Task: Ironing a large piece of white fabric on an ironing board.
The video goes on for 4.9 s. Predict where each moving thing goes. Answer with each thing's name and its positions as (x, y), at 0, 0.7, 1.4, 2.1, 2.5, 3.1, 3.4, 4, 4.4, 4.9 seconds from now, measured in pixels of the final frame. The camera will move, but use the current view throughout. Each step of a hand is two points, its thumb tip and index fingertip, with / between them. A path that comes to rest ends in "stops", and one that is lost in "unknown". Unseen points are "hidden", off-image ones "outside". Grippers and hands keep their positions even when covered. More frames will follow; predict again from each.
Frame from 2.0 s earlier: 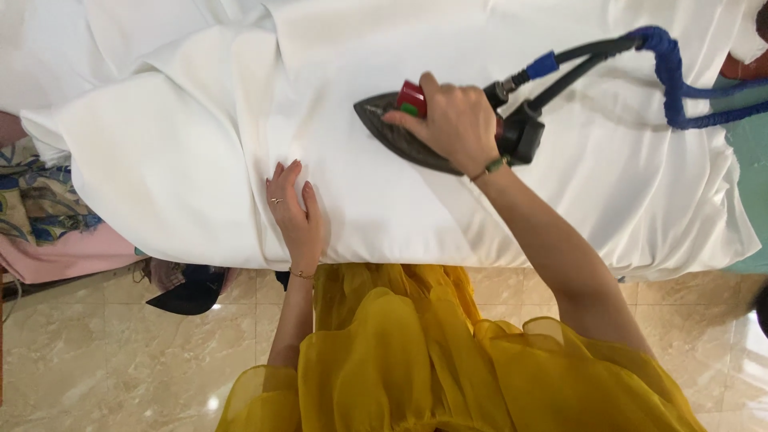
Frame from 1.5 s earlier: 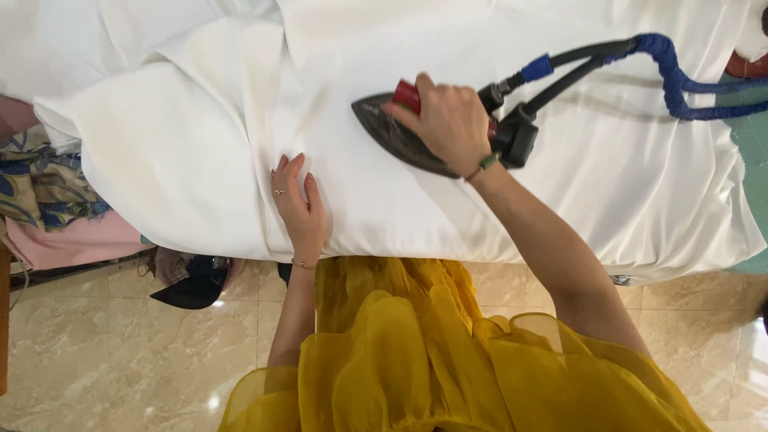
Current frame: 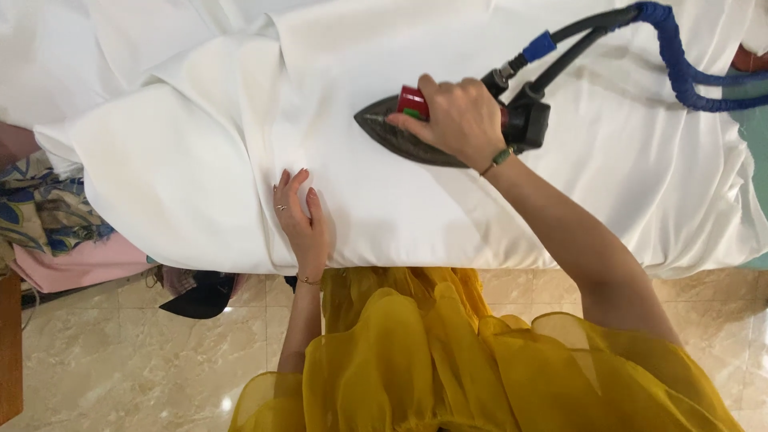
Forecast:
black steam iron with red handle: (451, 125) (458, 185) (454, 89) (439, 134) (481, 210) (505, 120) (490, 88) (498, 151) (487, 84) (500, 172)
left hand: (311, 191)/(306, 176) (307, 192)/(303, 174) (352, 221)/(352, 209) (380, 234)/(380, 222) (386, 235)/(385, 224) (455, 243)/(456, 230) (477, 242)/(476, 225) (469, 250)/(465, 235) (473, 249)/(464, 230) (477, 258)/(465, 240)
right hand: (390, 125)/(433, 103) (399, 192)/(440, 172) (389, 79)/(433, 57) (378, 144)/(417, 120) (434, 231)/(459, 195) (448, 127)/(485, 102) (428, 86)/(470, 63) (440, 161)/(480, 138) (421, 78)/(465, 58) (439, 179)/(481, 160)

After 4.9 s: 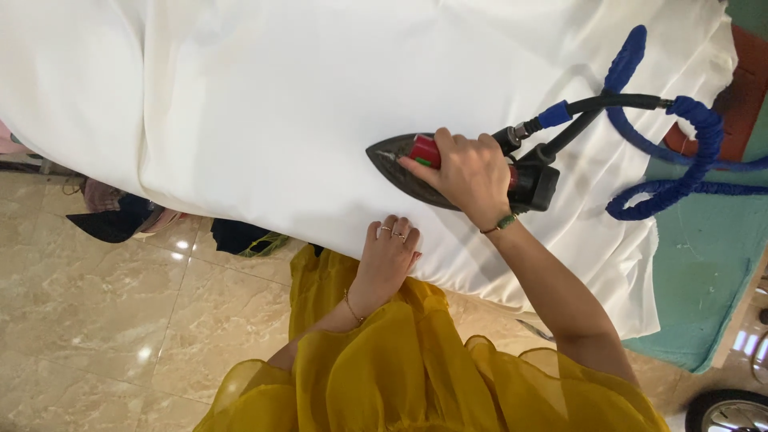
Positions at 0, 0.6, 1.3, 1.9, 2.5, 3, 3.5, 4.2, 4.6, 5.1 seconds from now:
black steam iron with red handle: (461, 172) (472, 87) (435, 128) (432, 125) (465, 88) (451, 150) (459, 97) (421, 173) (442, 95) (445, 130)
left hand: (418, 254)/(412, 233) (419, 252)/(414, 235) (421, 262)/(412, 244) (375, 187)/(348, 146) (358, 172)/(322, 133) (263, 138)/(276, 172) (243, 123)/(252, 162) (251, 120)/(257, 154) (255, 131)/(276, 142) (324, 152)/(280, 103)
right hand: (401, 160)/(447, 154) (413, 56)/(462, 52) (369, 117)/(419, 106) (371, 111)/(417, 100) (413, 62)/(457, 62) (401, 138)/(445, 133) (411, 67)/(454, 71) (369, 164)/(415, 159) (389, 74)/(436, 69) (392, 120)/(436, 109)

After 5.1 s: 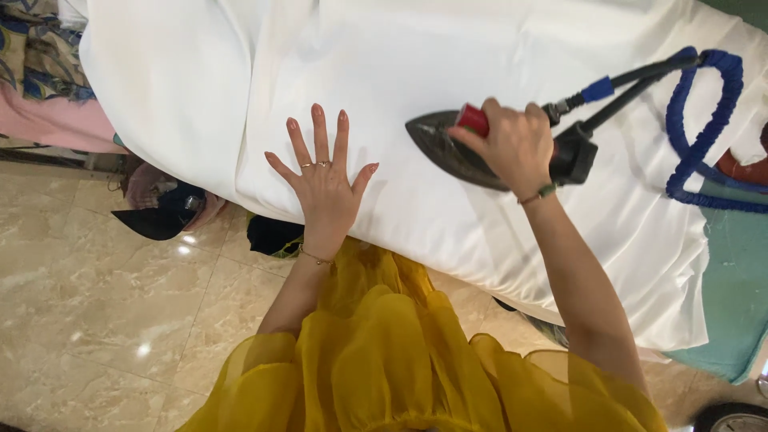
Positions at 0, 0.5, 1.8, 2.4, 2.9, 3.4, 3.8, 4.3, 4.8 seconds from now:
black steam iron with red handle: (497, 146) (515, 201) (534, 198) (524, 97) (470, 220) (459, 80) (422, 182) (439, 134) (439, 94)
left hand: (379, 162)/(343, 114) (382, 164)/(354, 118) (400, 213)/(376, 175) (362, 231)/(327, 211) (335, 233)/(330, 226) (325, 223)/(323, 214) (304, 220)/(307, 213) (299, 217)/(308, 214) (294, 231)/(294, 228)
right hand: (446, 135)/(489, 127) (468, 193)/(507, 191) (479, 199)/(520, 189) (468, 68)/(514, 69) (417, 223)/(458, 211) (417, 30)/(454, 31) (368, 170)/(412, 164) (384, 108)/(431, 103) (394, 65)/(439, 67)

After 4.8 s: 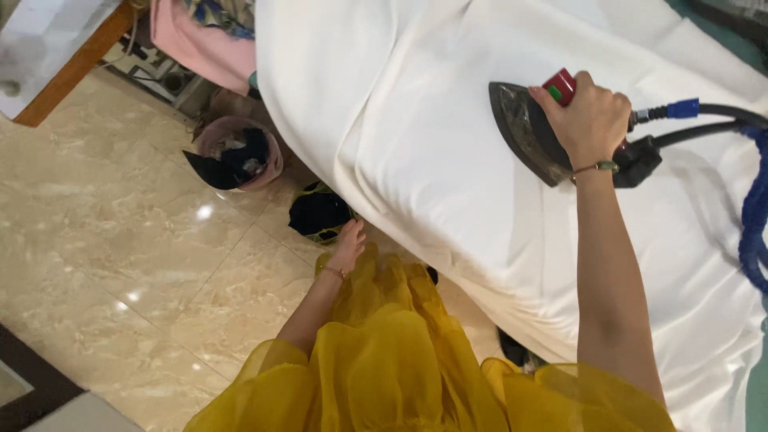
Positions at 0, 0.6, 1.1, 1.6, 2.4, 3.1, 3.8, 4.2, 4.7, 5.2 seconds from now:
black steam iron with red handle: (564, 132) (535, 152) (537, 146) (506, 214) (563, 110) (546, 122) (549, 199) (605, 126) (563, 250) outside
left hand: (360, 219)/(357, 218) (408, 209)/(396, 174) (411, 213)/(405, 178) (409, 207)/(401, 173) (417, 205)/(406, 172) (417, 204)/(405, 172) (418, 212)/(403, 180) (413, 225)/(401, 194) (381, 231)/(376, 226) (371, 237)/(362, 233)
right hand: (530, 95)/(572, 108) (505, 119)/(543, 134) (510, 106)/(546, 125) (475, 182)/(513, 199) (536, 67)/(572, 88) (513, 88)/(553, 102) (508, 173)/(548, 181) (573, 89)/(611, 90) (521, 233)/(541, 222) (713, 371)/(733, 365)

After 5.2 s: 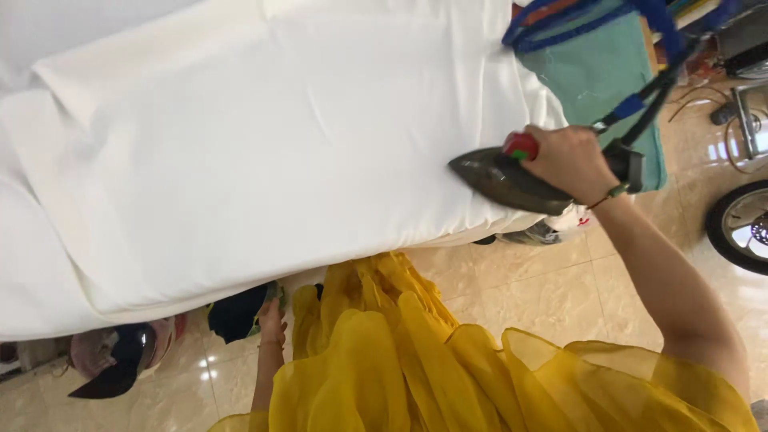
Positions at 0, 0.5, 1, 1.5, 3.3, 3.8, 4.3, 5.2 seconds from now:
black steam iron with red handle: (542, 174) (692, 86) (632, 120) (384, 171) stops
large white fabric: (288, 156) (288, 156) (288, 156) (288, 156) (190, 208) (196, 106) (200, 30) (260, 133)
left hand: (276, 297)/(271, 299) (279, 292)/(272, 297) (284, 294)/(281, 301) (265, 315)/(260, 318) outside unknown
right hand: (522, 158)/(528, 140) (645, 86)/(660, 81) (646, 128)/(689, 117) (453, 233)/(456, 223) (550, 166)/(534, 164) unknown

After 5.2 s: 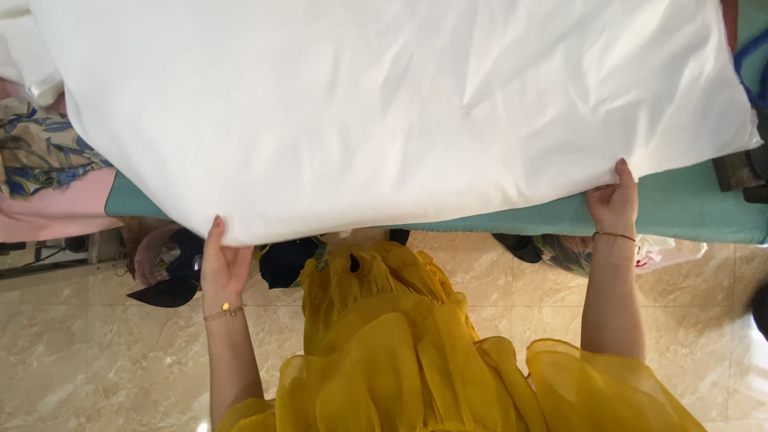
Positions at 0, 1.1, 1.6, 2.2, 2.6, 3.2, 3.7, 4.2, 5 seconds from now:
black steam iron with red handle: (744, 168) (744, 168) (744, 168) (766, 180) outside (557, 153) (171, 37) outside outside
large white fabric: (396, 108) (403, 124) (376, 121) stops
left hand: (217, 218)/(226, 200) (245, 271)/(226, 271) (366, 182)/(353, 164) (447, 198)/(430, 160) (451, 198)/(433, 162) (338, 168)/(322, 152) (282, 165)/(265, 147) stops
right hand: (619, 162)/(618, 157) (609, 207)/(643, 198) (541, 161)/(560, 136) (767, 181)/outside outside (581, 188)/(584, 166) (370, 173)/(386, 141) (357, 35)/(394, 28) (355, 138)/(392, 125)

